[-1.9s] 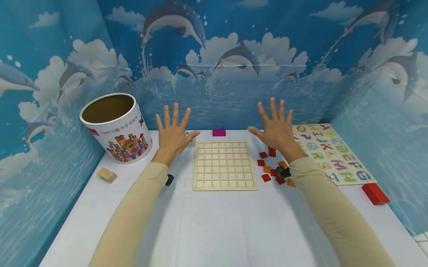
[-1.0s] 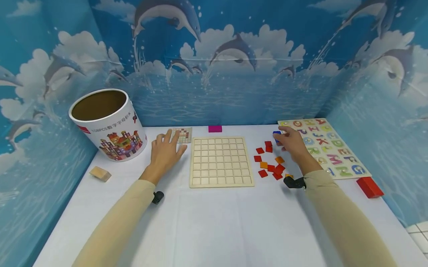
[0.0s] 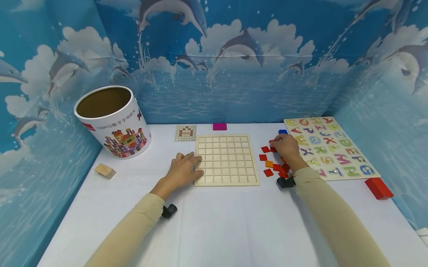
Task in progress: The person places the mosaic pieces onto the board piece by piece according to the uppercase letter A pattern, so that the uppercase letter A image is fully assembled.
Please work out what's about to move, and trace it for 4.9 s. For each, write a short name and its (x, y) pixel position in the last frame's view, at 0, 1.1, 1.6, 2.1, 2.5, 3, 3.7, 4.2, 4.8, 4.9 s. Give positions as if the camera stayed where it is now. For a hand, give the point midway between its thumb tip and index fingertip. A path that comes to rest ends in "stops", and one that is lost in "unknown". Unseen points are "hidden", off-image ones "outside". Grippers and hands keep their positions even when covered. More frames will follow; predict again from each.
red square mosaic tile: (272, 142) (267, 131) (231, 135) (223, 138) stops
red square mosaic tile: (274, 149) (274, 149) (274, 149) (274, 149) (274, 149) (274, 149) (274, 149) (273, 148) (258, 141) (252, 140)
left hand: (209, 164) (212, 171) stops
right hand: (281, 142) (274, 129) (239, 134) (231, 138) (234, 135) (275, 141) (282, 150) (280, 149) (266, 142) (260, 141)

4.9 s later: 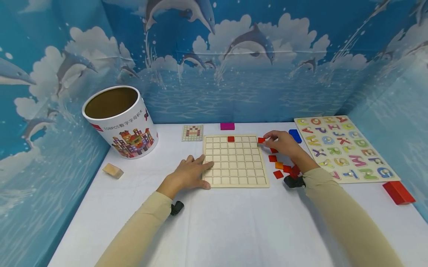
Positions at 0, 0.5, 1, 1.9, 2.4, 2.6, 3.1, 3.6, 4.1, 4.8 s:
red square mosaic tile: (261, 140) (239, 144) stops
red square mosaic tile: (274, 151) (274, 151) (274, 151) (274, 151) (274, 151) (274, 149) (274, 142) (252, 147) (247, 150) (247, 151)
right hand: (269, 141) (248, 144) (249, 142) (283, 147) (281, 150) (282, 150) (280, 140) (259, 145) (254, 149) (297, 159)

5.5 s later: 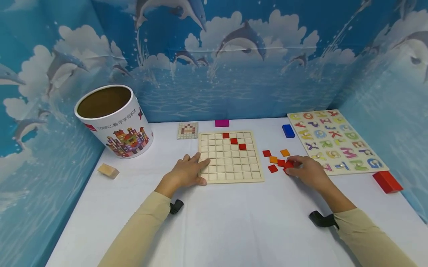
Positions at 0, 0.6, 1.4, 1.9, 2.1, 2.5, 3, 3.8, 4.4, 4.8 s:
red square mosaic tile: (289, 165) (290, 163) (247, 152) (243, 153) stops
red square mosaic tile: (291, 162) (291, 162) (291, 162) (291, 162) (291, 162) (291, 162) (289, 161) (296, 146) (252, 153) (245, 159)
right hand: (292, 165) (293, 164) (255, 151) (252, 151) (262, 147) (299, 150) (295, 160) (299, 144) (260, 153) (252, 159)

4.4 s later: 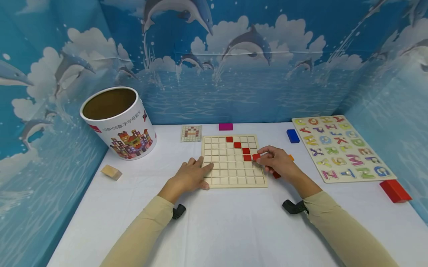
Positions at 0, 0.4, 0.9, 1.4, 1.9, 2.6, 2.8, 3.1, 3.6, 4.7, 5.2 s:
red square mosaic tile: (256, 157) (248, 163) stops
red square mosaic tile: (270, 158) (270, 158) (270, 158) (270, 158) (270, 157) (270, 149) (261, 144) (240, 139) (222, 144) stops
right hand: (264, 157) (256, 163) (261, 158) (278, 150) (274, 156) (271, 150) (265, 143) (246, 138) (229, 143) (297, 161) (296, 177)

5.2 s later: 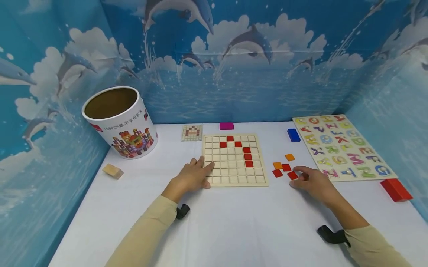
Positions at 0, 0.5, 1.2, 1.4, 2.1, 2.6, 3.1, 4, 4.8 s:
red square mosaic tile: (292, 176) (294, 176) (290, 158) (273, 147) (218, 149) stops
right hand: (297, 176) (297, 178) (292, 159) (280, 147) (225, 148) (228, 147) (280, 149) (291, 165) (288, 163)

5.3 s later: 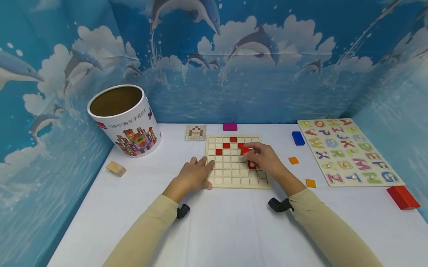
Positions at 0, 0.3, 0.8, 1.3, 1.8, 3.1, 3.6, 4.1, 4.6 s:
red square mosaic tile: (244, 151) (224, 157) (219, 157) stops
red square mosaic tile: (281, 176) (281, 176) (281, 176) (281, 175) (280, 175) (276, 159) (227, 162) (219, 165) (219, 165)
right hand: (252, 150) (231, 156) (225, 158) (262, 158) (290, 174) (282, 160) (236, 161) (227, 165) (270, 155)

